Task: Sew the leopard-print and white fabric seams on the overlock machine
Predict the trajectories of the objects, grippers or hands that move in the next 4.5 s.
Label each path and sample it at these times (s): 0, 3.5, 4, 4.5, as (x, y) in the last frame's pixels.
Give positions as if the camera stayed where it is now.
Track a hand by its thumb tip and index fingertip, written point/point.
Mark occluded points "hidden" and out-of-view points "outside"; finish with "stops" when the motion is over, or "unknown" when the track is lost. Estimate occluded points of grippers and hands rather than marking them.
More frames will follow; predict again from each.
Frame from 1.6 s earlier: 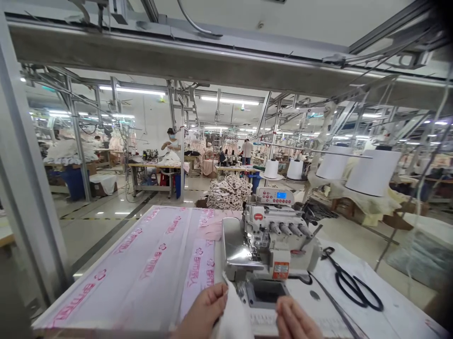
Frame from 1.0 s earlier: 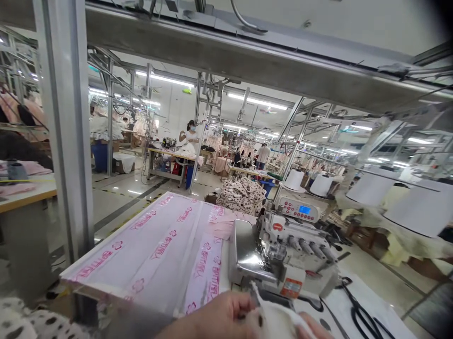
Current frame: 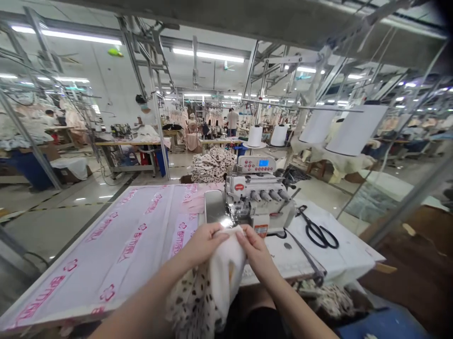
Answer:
leopard-print fabric piece with cream backing: (210, 278) (176, 270) stops
white fleece fabric piece: hidden (292, 327) (261, 338) (277, 300)
left hand: (229, 235)/(226, 241) outside/(280, 326) unknown
right hand: (236, 235)/(230, 232) outside (296, 313)/(284, 286) (338, 267)/(322, 252)

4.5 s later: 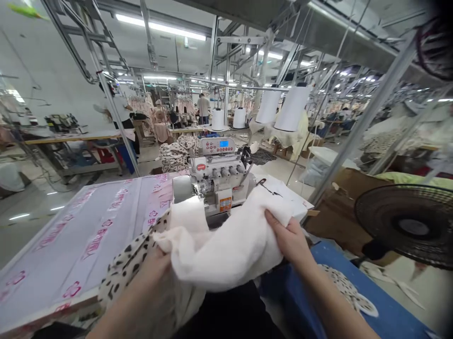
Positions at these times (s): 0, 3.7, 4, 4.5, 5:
white fleece fabric piece: (226, 247) (164, 251) (179, 251) stops
left hand: (182, 246)/(183, 236) (165, 195)/(170, 201) (191, 196)/(192, 202) (195, 200)/(193, 204) (196, 203)/(194, 205)

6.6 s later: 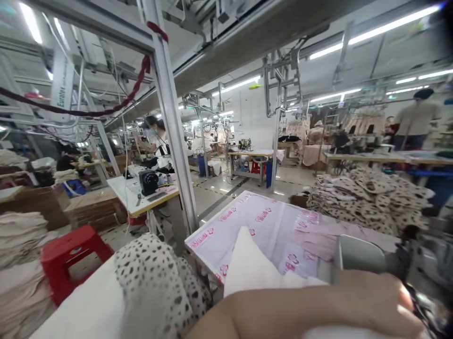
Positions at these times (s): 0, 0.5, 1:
white fleece fabric piece: (333, 333) outside outside
left hand: (431, 335)/(417, 322) outside/(399, 327) (399, 316)/(401, 308)

